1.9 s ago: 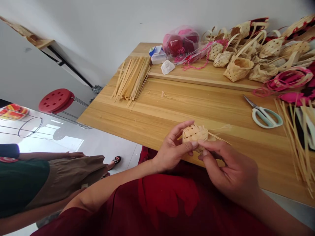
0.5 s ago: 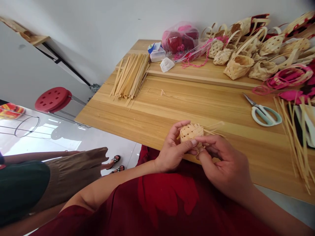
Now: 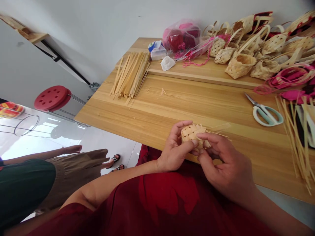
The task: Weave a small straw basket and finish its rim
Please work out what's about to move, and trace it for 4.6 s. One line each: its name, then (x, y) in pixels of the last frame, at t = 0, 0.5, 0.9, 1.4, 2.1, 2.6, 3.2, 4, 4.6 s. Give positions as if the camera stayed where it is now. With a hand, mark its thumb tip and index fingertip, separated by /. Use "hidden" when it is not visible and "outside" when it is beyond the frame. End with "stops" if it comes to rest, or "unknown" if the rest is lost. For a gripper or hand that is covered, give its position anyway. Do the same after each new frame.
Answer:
left hand: (202, 140)/(190, 123) (204, 142)/(192, 123) (204, 144)/(192, 122) (204, 142)/(194, 119) (205, 144)/(196, 121) (203, 144)/(195, 121) (199, 138)/(193, 121) (198, 139)/(191, 118) (196, 142)/(192, 119)
right hand: (203, 150)/(198, 135) (204, 150)/(200, 138) (207, 150)/(201, 142) (207, 147)/(200, 144) (209, 149)/(201, 146) (210, 150)/(201, 147) (204, 149)/(197, 138) (202, 147)/(196, 143) (199, 145)/(193, 142)

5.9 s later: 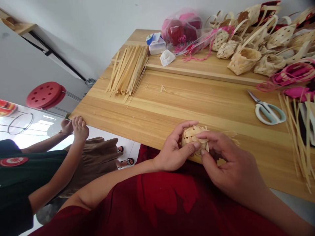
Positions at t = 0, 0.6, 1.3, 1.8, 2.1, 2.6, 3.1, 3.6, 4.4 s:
left hand: (203, 144)/(198, 123) (204, 144)/(197, 121) (198, 142)/(194, 120) (199, 139)/(195, 119) (197, 140)/(197, 121) (194, 134)/(195, 122) (196, 135)/(195, 122) (194, 138)/(192, 124) (188, 133)/(187, 123)
right hand: (205, 150)/(199, 138) (207, 149)/(202, 143) (204, 147)/(198, 147) (205, 146)/(199, 143) (204, 147)/(196, 139) (200, 147)/(203, 137) (200, 146)/(203, 143) (199, 149)/(202, 146) (199, 142)/(199, 144)

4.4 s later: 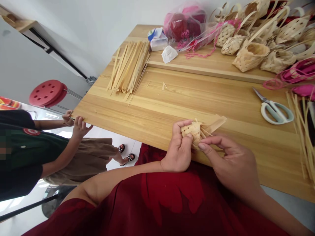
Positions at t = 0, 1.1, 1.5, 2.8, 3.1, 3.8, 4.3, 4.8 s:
small unfinished straw basket: (192, 132) (195, 132) (195, 131) (199, 138) (201, 134) (201, 138) (206, 143) (206, 145)
left hand: (190, 133)/(190, 122) (203, 140)/(194, 123) (206, 138)/(194, 122) (206, 148)/(200, 126) (206, 139)/(200, 122) (203, 136)/(200, 124) (209, 143)/(205, 126) (213, 148)/(203, 130)
right hand: (202, 142)/(201, 144) (201, 138)/(201, 142) (207, 141)/(208, 141) (207, 144)/(206, 148) (210, 140)/(210, 143) (213, 142)/(211, 146) (214, 144)/(216, 140) (220, 146)/(220, 145)

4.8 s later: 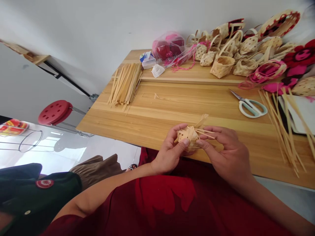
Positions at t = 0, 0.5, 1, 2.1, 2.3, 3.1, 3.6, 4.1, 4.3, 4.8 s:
small unfinished straw basket: (188, 139) (187, 138) (187, 138) (193, 137) (204, 137) (196, 138) (197, 135) (198, 148) (196, 148) (196, 139)
left hand: (191, 139)/(186, 127) (191, 137)/(187, 129) (185, 128)/(186, 127) (187, 128)/(186, 126) (195, 138)/(196, 127) (194, 147)/(194, 128) (191, 143)/(192, 124) (191, 155)/(193, 136) (190, 157)/(191, 137) (179, 139)/(190, 127)
right hand: (200, 138)/(200, 137) (197, 135)/(195, 137) (195, 145)/(194, 144) (189, 151)/(193, 136) (191, 149)/(201, 128) (192, 148)/(197, 120) (206, 143)/(200, 122) (208, 145)/(204, 132) (205, 144)/(201, 132) (203, 151)/(206, 142)

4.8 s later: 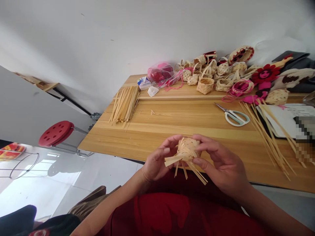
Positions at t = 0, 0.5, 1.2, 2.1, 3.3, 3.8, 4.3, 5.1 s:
small unfinished straw basket: (188, 149) (186, 149) (184, 146) (186, 146) (185, 149) (182, 152) (179, 150) (180, 144)
left hand: (172, 149)/(181, 138) (187, 154)/(188, 140) (188, 149)/(185, 137) (185, 147)/(180, 132) (184, 141)/(183, 142) (186, 140)/(185, 150) unknown
right hand: (195, 159)/(195, 150) (197, 156)/(190, 152) (194, 153)/(187, 147) (198, 153)/(193, 144) (192, 153)/(190, 142) (196, 155)/(191, 147) (193, 155)/(192, 146) (193, 150)/(192, 139)

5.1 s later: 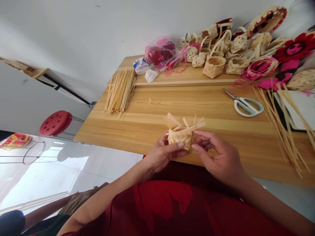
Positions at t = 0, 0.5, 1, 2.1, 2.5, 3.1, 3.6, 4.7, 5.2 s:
small unfinished straw basket: (180, 138) (179, 141) (181, 142) (181, 145) (182, 146) (185, 141) (185, 143) (187, 143) (183, 139)
left hand: (186, 145)/(181, 132) (190, 147)/(186, 137) (198, 151)/(191, 139) (198, 155)/(191, 142) (201, 159)/(195, 147) (193, 151)/(184, 134) (194, 152)/(186, 136) (196, 155)/(186, 135) (192, 153)/(182, 128)
right hand: (195, 145)/(194, 134) (191, 146)/(190, 138) (195, 143)/(192, 143) (194, 140)/(191, 143) (193, 141)/(192, 145) (199, 137)/(199, 139) (197, 137)/(198, 142) (199, 140)/(202, 147) (196, 138)/(195, 142)

